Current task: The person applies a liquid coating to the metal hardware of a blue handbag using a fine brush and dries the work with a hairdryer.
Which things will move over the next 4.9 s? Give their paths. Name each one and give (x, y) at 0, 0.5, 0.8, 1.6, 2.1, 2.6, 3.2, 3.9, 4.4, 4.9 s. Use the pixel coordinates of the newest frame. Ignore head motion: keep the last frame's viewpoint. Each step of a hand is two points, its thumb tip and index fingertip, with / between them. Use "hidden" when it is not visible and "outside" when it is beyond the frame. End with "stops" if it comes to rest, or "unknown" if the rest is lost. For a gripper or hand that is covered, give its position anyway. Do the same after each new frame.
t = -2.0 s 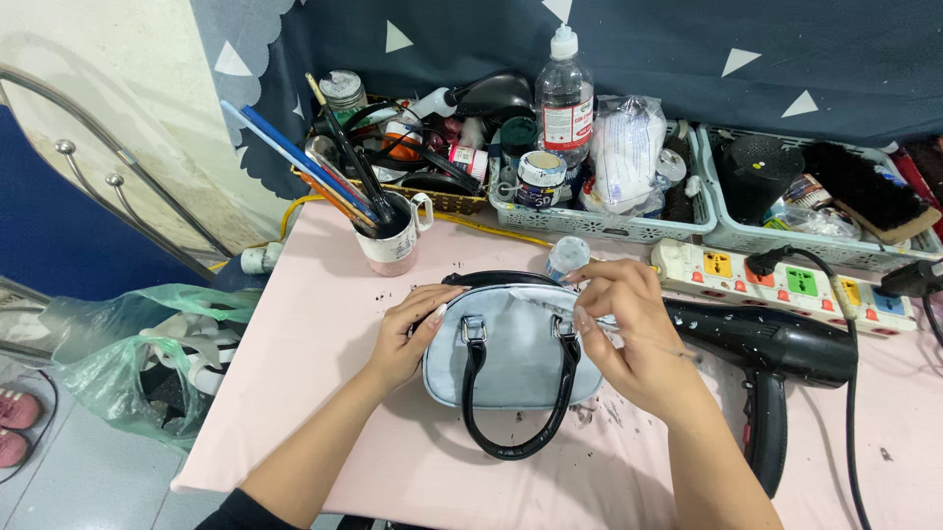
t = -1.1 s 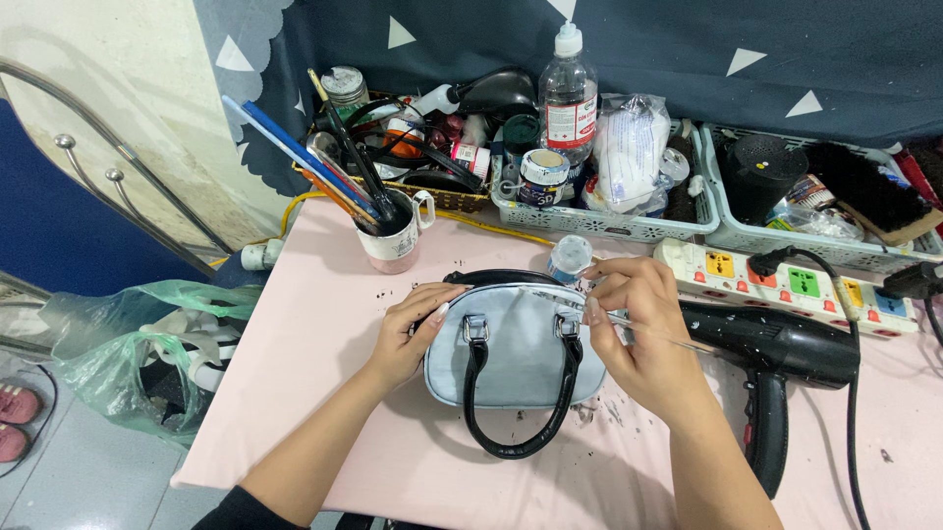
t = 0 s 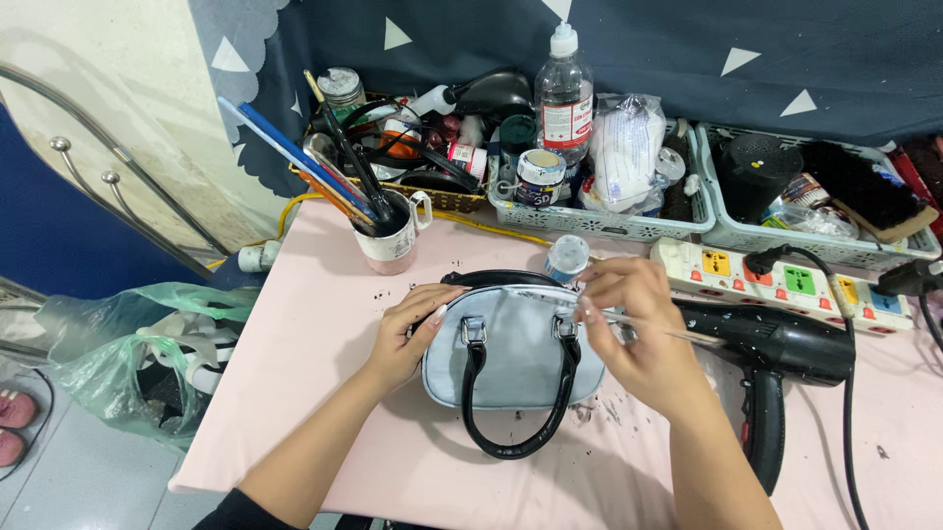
fine clear-handled paintbrush: (619, 317) (611, 296) (652, 287) (629, 294) (609, 296) (658, 291) (678, 284) (683, 289) (684, 290) (645, 305)
right hand: (585, 310)/(596, 308) (586, 293)/(591, 300) (622, 280)/(631, 288) (604, 288)/(612, 291) (584, 295)/(587, 297) (624, 277)/(629, 284) (643, 280)/(648, 287) (640, 279)/(644, 284) (648, 279)/(661, 283) (616, 299)/(637, 301)

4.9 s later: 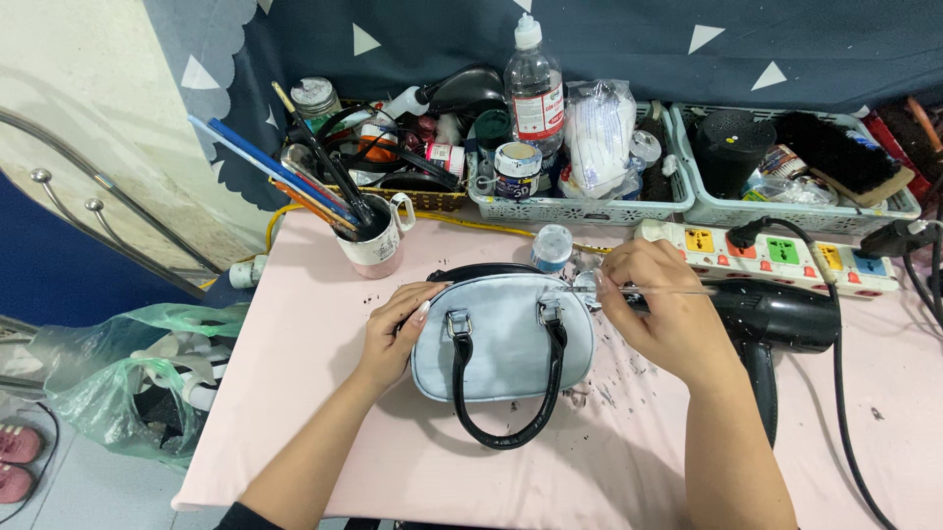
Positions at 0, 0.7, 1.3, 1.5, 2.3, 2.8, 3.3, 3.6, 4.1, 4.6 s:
fine clear-handled paintbrush: (626, 290) (624, 300) (612, 293) (617, 303) (557, 333) (572, 335) (598, 331) (592, 322) (598, 326) (615, 323)
right hand: (598, 286)/(618, 286) (587, 293)/(603, 290) (585, 288)/(594, 284) (581, 288)/(594, 287) (535, 324)/(558, 328) (539, 320)/(557, 323) (565, 304)/(579, 311) (570, 299)/(584, 303) (567, 300)/(583, 314) (590, 285)/(600, 297)

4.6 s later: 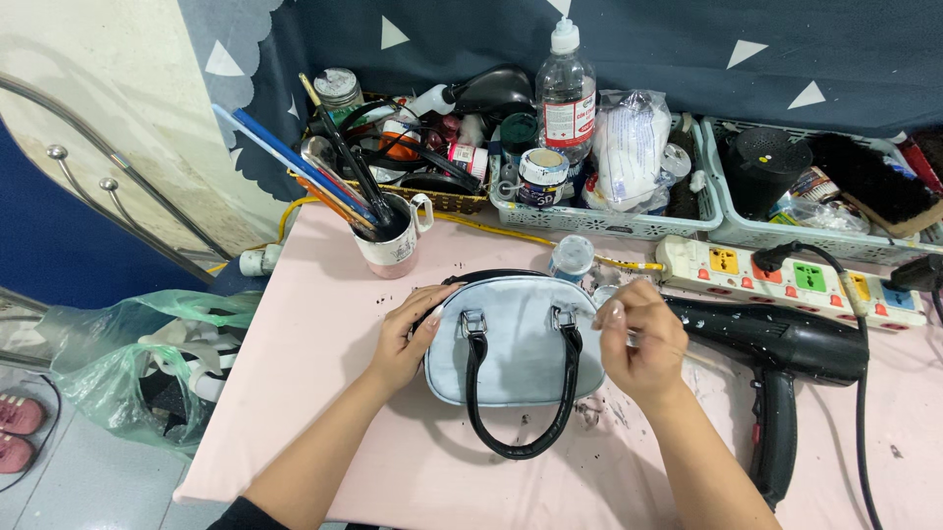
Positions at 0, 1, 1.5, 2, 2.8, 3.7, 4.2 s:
fine clear-handled paintbrush: (637, 340) (636, 326) (651, 322) (651, 321) (648, 311) (662, 313) (753, 285)
right hand: (612, 299)/(622, 313) (605, 299)/(619, 311) (622, 290)/(633, 307) (625, 286)/(636, 303) (622, 285)/(637, 302) (630, 283)/(644, 303) (748, 290)/(760, 288)

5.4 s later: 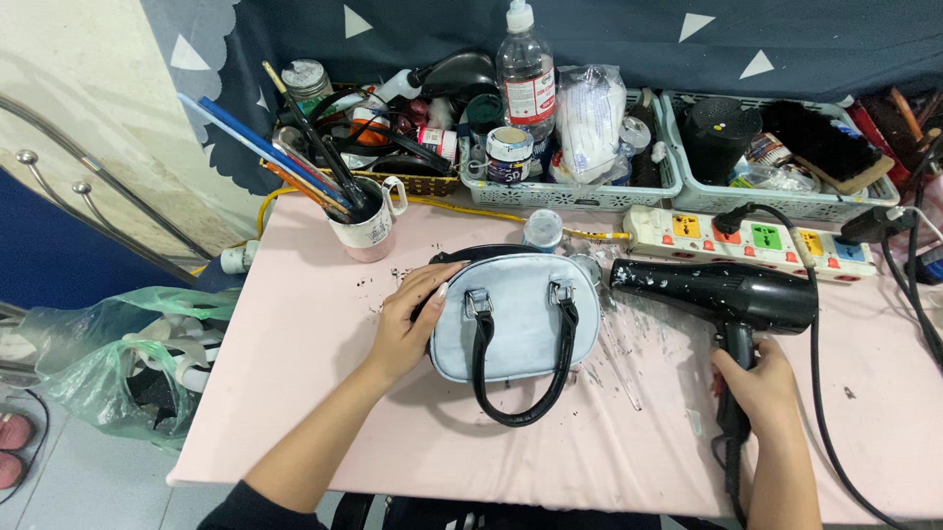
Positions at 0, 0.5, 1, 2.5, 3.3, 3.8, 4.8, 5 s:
black hairdryer: (734, 294) (751, 232) (712, 216) (709, 223) (684, 232) (687, 231) (740, 234) (770, 269)
right hand: (714, 352)/(729, 351) (718, 322)/(748, 300) (699, 307)/(728, 262) (699, 299)/(730, 278) (686, 306)/(712, 278) (685, 303)/(711, 281) (729, 312)/(757, 291) (759, 348)/(792, 328)

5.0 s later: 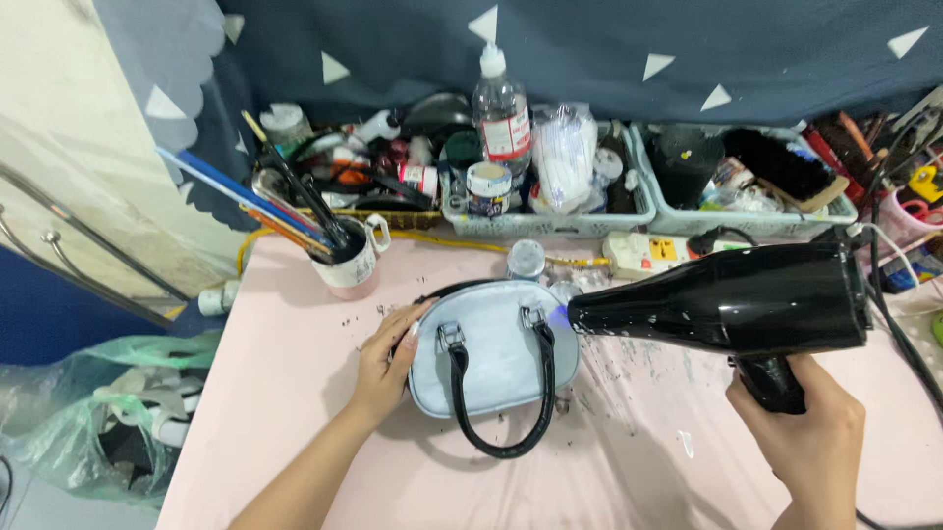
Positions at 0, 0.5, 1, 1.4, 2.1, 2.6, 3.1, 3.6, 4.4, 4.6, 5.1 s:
fine clear-handled paintbrush: (610, 393) (610, 393) (610, 393) (610, 393) (610, 393) (610, 393) hidden hidden (611, 339) (635, 345) (669, 332)
black hairdryer: (743, 302) (725, 313) (730, 346) (707, 364) (727, 330) stops
right hand: (738, 377)/(767, 357) (728, 375)/(753, 360) (739, 405)/(762, 394) (703, 401)/(735, 376) (711, 392)/(721, 390) (643, 397)/(658, 353) (563, 361)/(566, 322) (557, 380)/(566, 321) (612, 351)/(615, 344) (630, 336)/(636, 311) (652, 324)/(641, 310)

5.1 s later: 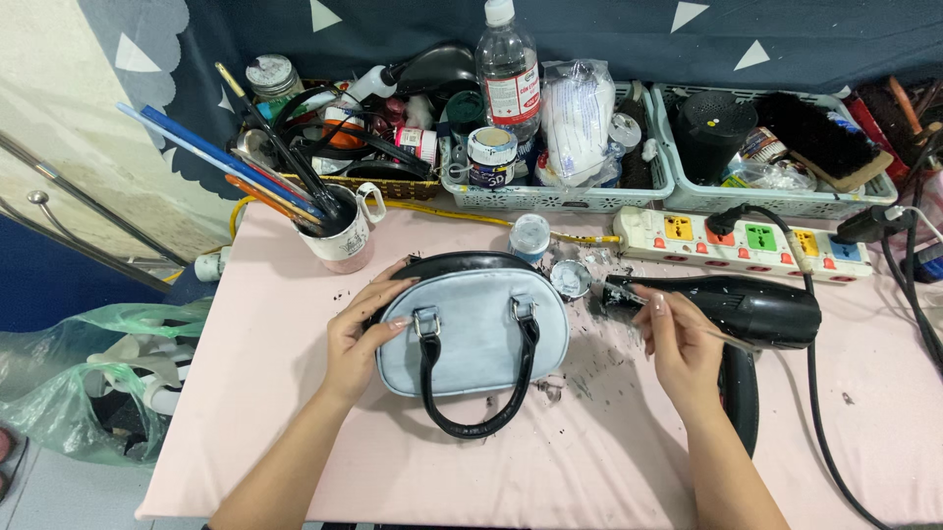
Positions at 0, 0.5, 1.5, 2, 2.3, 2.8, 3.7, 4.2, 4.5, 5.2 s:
fine clear-handled paintbrush: (670, 314) (624, 310) (622, 314) (623, 313) (624, 311) (637, 360) (558, 377) (536, 388) (534, 384) (549, 343)
left hand: (403, 324)/(412, 285) (410, 324)/(413, 287) (403, 323)/(404, 288) (410, 328)/(410, 299) (416, 330)/(419, 301) (418, 331)/(420, 304) (426, 336)/(430, 303) (426, 337)/(431, 298) (424, 339)/(431, 299) (398, 318)/(423, 297)
right hand: (652, 305)/(641, 290) (613, 311)/(624, 306) (610, 312)/(615, 307) (610, 308)/(618, 305) (608, 308)/(618, 306) (650, 361)/(662, 372) (569, 378)/(583, 389) (537, 380)/(549, 388) (539, 379)/(551, 389) (547, 333)/(559, 337)

